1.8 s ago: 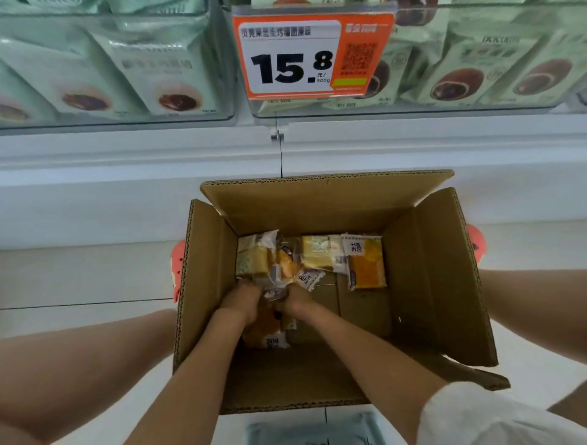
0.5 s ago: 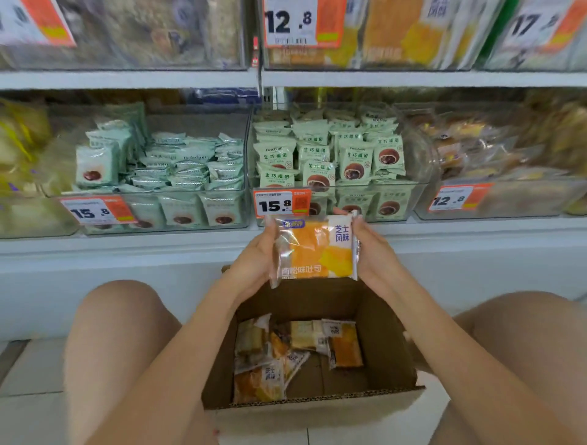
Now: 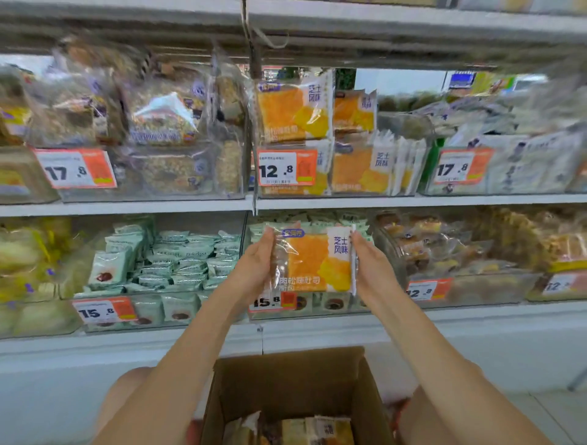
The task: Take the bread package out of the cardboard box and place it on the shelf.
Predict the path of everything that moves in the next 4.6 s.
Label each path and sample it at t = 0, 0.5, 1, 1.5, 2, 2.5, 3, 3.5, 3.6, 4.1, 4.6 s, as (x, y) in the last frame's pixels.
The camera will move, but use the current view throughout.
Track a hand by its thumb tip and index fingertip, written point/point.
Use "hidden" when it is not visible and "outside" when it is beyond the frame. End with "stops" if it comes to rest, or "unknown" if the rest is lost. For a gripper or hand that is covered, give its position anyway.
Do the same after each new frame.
orange cheese toast packet: (314, 260) (395, 103) (361, 99) (352, 113) stops
orange cheese toast packet: (334, 431) (334, 431) (334, 431) (334, 431) (334, 431) (334, 431) (334, 431) (337, 438) (336, 437) outside (290, 415)
left hand: (272, 223)/(289, 259) (292, 120)/(301, 113) (316, 137)/(317, 109) (315, 137)/(316, 108) (314, 139)/(316, 110) (308, 182)/(313, 154) (273, 424)/(282, 402) outside/(261, 437) outside/(260, 441) (283, 441)/(275, 444) (284, 430)/(288, 412)
right hand: (351, 233)/(332, 235) (411, 93)/(420, 84) (367, 85)/(383, 72) (358, 98)/(373, 92) (356, 98)/(360, 107) (386, 113)/(391, 101) (332, 425)/(324, 402) outside outside/(346, 437) outside (298, 393)/(307, 358)

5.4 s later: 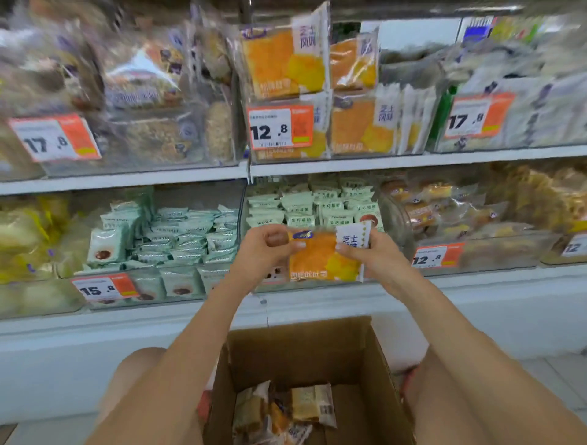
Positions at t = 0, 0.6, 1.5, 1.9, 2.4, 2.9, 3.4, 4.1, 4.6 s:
orange cheese toast packet: (328, 253) (402, 12) (358, 64) (356, 55) stops
orange cheese toast packet: (313, 405) (313, 405) (313, 405) (313, 405) (313, 405) (313, 405) (302, 408) (315, 345) (325, 262)
left hand: (304, 243)/(300, 236) (326, 84)/(319, 43) (325, 87)/(320, 43) (323, 89)/(332, 56) (308, 310)/(314, 289) (277, 416)/(279, 404) (277, 411)/(281, 406) (282, 320)/(288, 335) (281, 234)/(279, 263)
right hand: (334, 247)/(337, 233) outside (353, 53)/(381, 41) (387, 24)/(407, 4) (337, 318)/(336, 309) (337, 410)/(316, 386) (302, 417)/(305, 399) (329, 323)/(321, 336) (358, 239)/(341, 250)

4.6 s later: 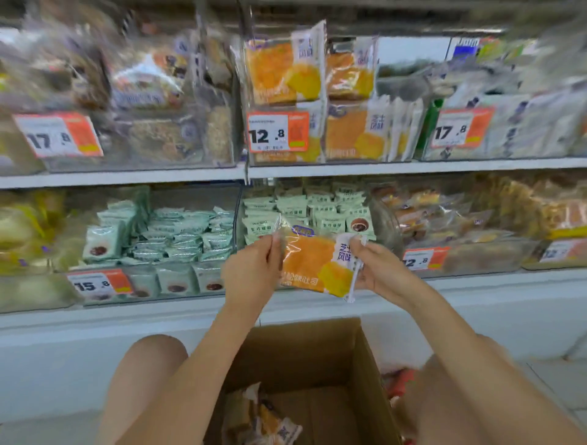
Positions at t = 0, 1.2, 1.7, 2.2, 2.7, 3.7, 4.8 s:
orange cheese toast packet: (317, 261) (350, 77) (351, 72) stops
orange cheese toast packet: (240, 414) (240, 414) (240, 414) (240, 414) (240, 414) (254, 406) (302, 253)
left hand: (276, 232)/(273, 260) (307, 72)/(295, 44) (308, 74)/(303, 41) (301, 258)/(307, 244) (252, 422)/(244, 412) (252, 404)/(244, 400) (262, 216)/(280, 206)
right hand: (349, 239)/(332, 250) (352, 70)/(363, 62) (366, 75)/(401, 51) (337, 264)/(326, 255) (278, 417)/(284, 411) (259, 389)/(268, 405) (345, 223)/(330, 228)

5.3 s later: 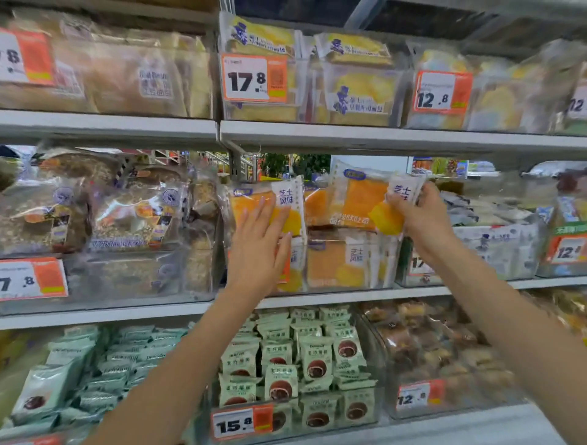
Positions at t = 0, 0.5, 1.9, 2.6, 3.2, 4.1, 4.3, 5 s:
orange cheese toast packet: (374, 199) (337, 205) (339, 198) stops
orange cheese toast packet: hidden hidden hidden outside outside outside (277, 372) (335, 230)
left hand: (288, 228)/(285, 206) (288, 232)/(287, 204) (297, 353)/(305, 326) outside outside outside (277, 386)/(279, 378) (313, 211)/(315, 203)
right hand: (386, 193)/(397, 184) (334, 195)/(349, 184) (340, 299)/(341, 278) outside outside outside (307, 391)/(307, 375) (345, 225)/(356, 211)

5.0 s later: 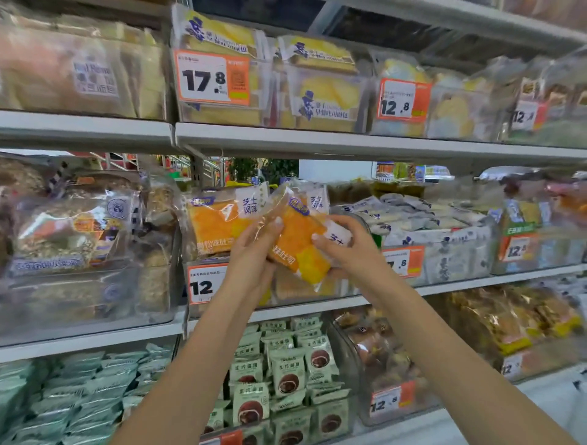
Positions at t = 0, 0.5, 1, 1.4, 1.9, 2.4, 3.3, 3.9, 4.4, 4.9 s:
orange cheese toast packet: (304, 239) (303, 216) (301, 214) (296, 226) (296, 226) (296, 226) (296, 226) (296, 226) hidden hidden
orange cheese toast packet: outside outside outside outside outside outside outside (350, 207) (304, 215) (302, 220)
left hand: (280, 221)/(282, 212) (261, 225)/(250, 192) (261, 229)/(249, 195) outside outside outside outside (257, 258)/(249, 232) (264, 266)/(254, 227) (264, 283)/(252, 239)
right hand: (314, 234)/(325, 219) (307, 200)/(313, 188) (305, 204)/(325, 175) outside outside outside outside (366, 187)/(371, 189) (314, 198)/(320, 199) (325, 215)/(345, 199)

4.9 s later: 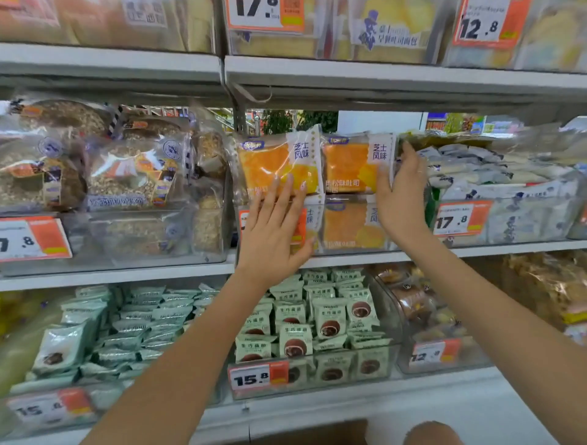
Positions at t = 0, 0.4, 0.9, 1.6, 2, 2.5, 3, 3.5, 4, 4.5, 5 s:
orange cheese toast packet: outside outside outside outside outside outside outside (308, 392) (384, 150) (362, 160) (358, 165)
left hand: (314, 231)/(302, 186) outside/(285, 423) outside outside outside outside outside (251, 357)/(274, 366) (309, 178)/(297, 147) (341, 195)/(341, 163) (314, 168)/(297, 121)
right hand: (382, 162)/(405, 144) (304, 399)/(296, 391) outside outside outside outside outside (332, 393)/(327, 379) (409, 142)/(409, 130) (382, 147)/(416, 118) (342, 166)/(350, 124)

